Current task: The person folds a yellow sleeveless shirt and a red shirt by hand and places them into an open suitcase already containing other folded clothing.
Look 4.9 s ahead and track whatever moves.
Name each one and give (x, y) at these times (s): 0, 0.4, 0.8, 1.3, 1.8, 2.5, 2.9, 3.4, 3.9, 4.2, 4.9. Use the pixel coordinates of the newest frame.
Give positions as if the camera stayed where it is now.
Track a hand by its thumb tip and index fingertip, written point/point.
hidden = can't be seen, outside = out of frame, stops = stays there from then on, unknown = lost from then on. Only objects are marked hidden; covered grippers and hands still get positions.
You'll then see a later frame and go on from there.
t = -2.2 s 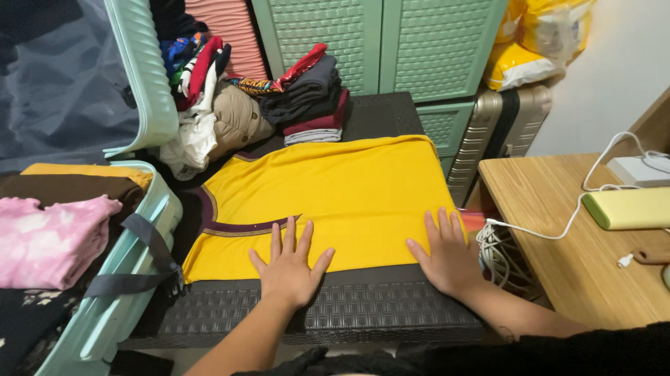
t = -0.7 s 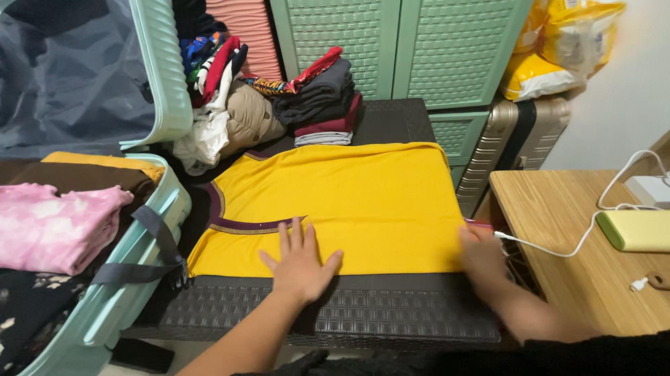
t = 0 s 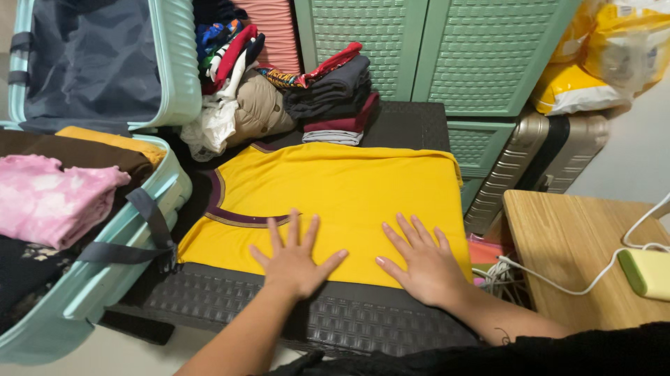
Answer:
yellow sleeveless shirt: (337, 214) (337, 214) (337, 214) (337, 214) (337, 214) (340, 212) (344, 214) (337, 216) (328, 226) (328, 231) (322, 232)
left hand: (344, 256)/(315, 218) (292, 240)/(263, 216) (269, 221)/(233, 211) (307, 208)/(290, 185) (303, 171)/(290, 164) (271, 152)/(256, 146) (280, 147)/(268, 157) (245, 147)/(234, 136) (222, 198)/(211, 192) (220, 218)/(209, 211) (302, 207)/(297, 194)
right hand: (381, 263)/(387, 225) (383, 262)/(386, 224) (382, 241)/(392, 223) (383, 211)/(390, 186) (361, 184)/(372, 167) (398, 168)/(417, 153) (419, 149)/(426, 162) (438, 178)/(437, 160) (466, 223)/(458, 212) (474, 250)/(460, 238) (374, 228)/(380, 207)

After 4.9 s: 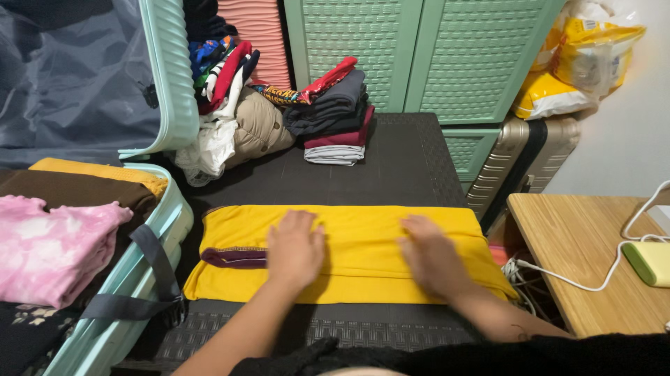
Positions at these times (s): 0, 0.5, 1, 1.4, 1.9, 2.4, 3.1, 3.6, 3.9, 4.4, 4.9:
yellow sleeveless shirt: (351, 254) (351, 254) (351, 254) (353, 254) (354, 255) (354, 255) (366, 254) (352, 254) stops
left hand: (320, 230)/(312, 216) (299, 251)/(277, 223) (332, 249)/(319, 222) (381, 282)/(365, 242) (380, 284)/(364, 243) (382, 284)/(365, 244) (384, 283)/(371, 237) (413, 296)/(417, 260) (431, 277)/(410, 262) (462, 277)/(405, 252) (456, 265)/(450, 265)
right hand: (401, 246)/(405, 224) (420, 250)/(431, 220) (482, 242)/(474, 259) (486, 269)/(468, 281) (490, 288)/(477, 289) (489, 277)/(472, 280) (462, 247)/(471, 226) (441, 236)/(439, 209) (438, 209)/(443, 181) (444, 195)/(433, 186) (453, 197)/(436, 175)

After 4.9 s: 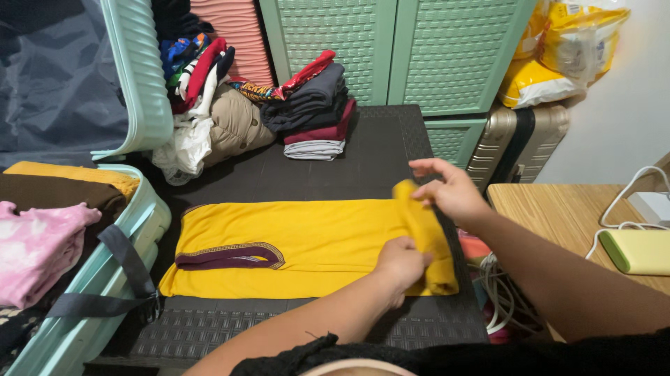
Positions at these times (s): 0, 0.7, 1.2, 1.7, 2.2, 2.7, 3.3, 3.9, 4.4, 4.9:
yellow sleeveless shirt: (316, 248) (306, 251) (306, 250) (309, 251) (295, 251) (283, 250) (282, 250) (271, 249) (261, 254) (257, 253)
left hand: (432, 257)/(425, 258) (408, 271)/(391, 228) (400, 275)/(396, 251) (408, 271)/(400, 261) (392, 237)/(388, 268) (369, 244)/(360, 242) (363, 256)/(357, 228) (342, 230)/(348, 235) (309, 250)/(316, 221) (321, 261)/(313, 230)
right hand: (428, 189)/(411, 168) (404, 230)/(399, 208) (394, 229)/(403, 204) (444, 230)/(439, 207) (404, 234)/(401, 207) (372, 239)/(367, 214) (401, 239)/(394, 216) (367, 239)/(368, 209) (324, 248)/(327, 221) (362, 240)/(357, 214)

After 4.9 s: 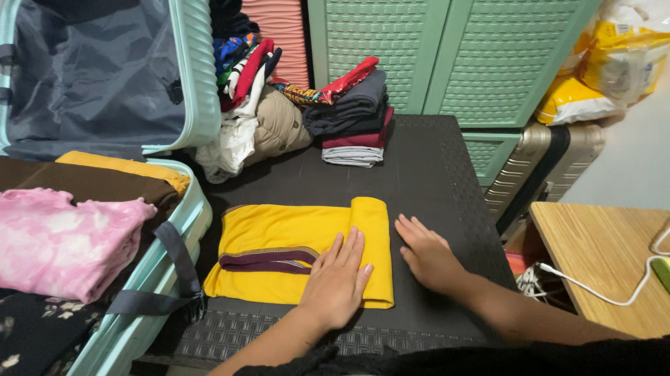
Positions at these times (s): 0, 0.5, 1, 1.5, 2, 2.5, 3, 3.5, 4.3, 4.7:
yellow sleeveless shirt: (306, 254) (332, 255) (325, 256) (320, 261) (324, 259) (344, 257) (341, 253) (333, 256) (401, 261) (382, 264)
left hand: (369, 267)/(358, 235) (393, 257)/(383, 232) (381, 278)/(379, 258) (356, 273)/(340, 233) (353, 274)/(345, 244) (361, 272)/(365, 258) (357, 246)/(347, 226) (358, 269)/(332, 237) (409, 272)/(401, 281) (363, 251)/(375, 259)
right hand: (403, 249)/(398, 222) (412, 247)/(410, 220) (366, 237)/(377, 212) (366, 208)/(343, 217) (387, 263)/(384, 234) (385, 245)/(374, 222) (345, 252)/(339, 221) (384, 260)/(377, 236) (411, 253)/(401, 229) (385, 280)/(374, 249)

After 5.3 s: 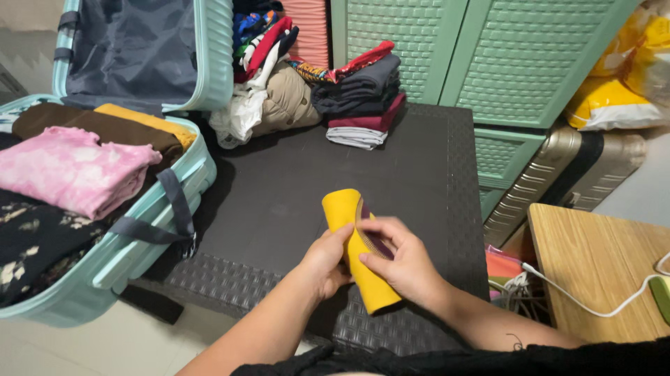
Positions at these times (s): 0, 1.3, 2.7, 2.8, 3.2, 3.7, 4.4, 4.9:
yellow sleeveless shirt: (358, 251) (40, 133) outside outside outside outside outside outside
left hand: (347, 224)/(357, 225) outside outside outside outside outside (2, 147)/outside (175, 145)/(179, 141)
right hand: (367, 254)/(363, 228) outside/(27, 131) outside outside outside outside (21, 186)/(19, 172) (208, 162)/(204, 151)

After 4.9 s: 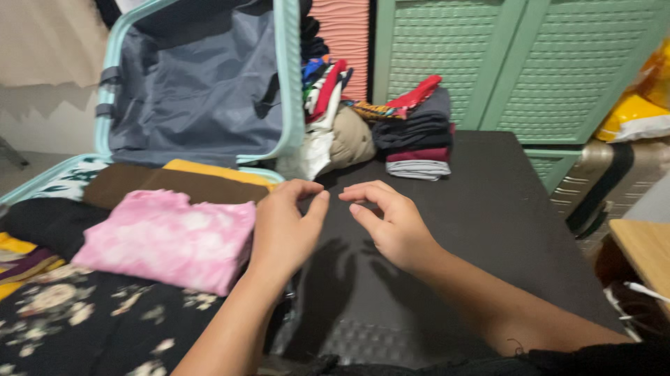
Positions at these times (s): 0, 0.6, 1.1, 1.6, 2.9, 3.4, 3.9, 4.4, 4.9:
red printed shirt: (402, 102) (414, 92) (409, 84) (477, 185) (470, 186) (452, 270) (465, 270) (474, 241) (457, 217)
left hand: (322, 197)/(315, 192) (417, 122)/(411, 104) (406, 87)/(400, 88) (437, 112)/(470, 118) (278, 143)/(328, 136) (346, 283)/(323, 275) (453, 311)/(442, 243) (372, 217)/(368, 201) (347, 181)/(361, 183)
right hand: (354, 210)/(344, 199) (456, 192)/(445, 189) (476, 186)/(464, 185) (486, 185)/(490, 154) (602, 223)/(612, 219) (562, 311)/(560, 309) (486, 276)/(492, 269) (525, 299)/(522, 246) (570, 216)/(543, 221)

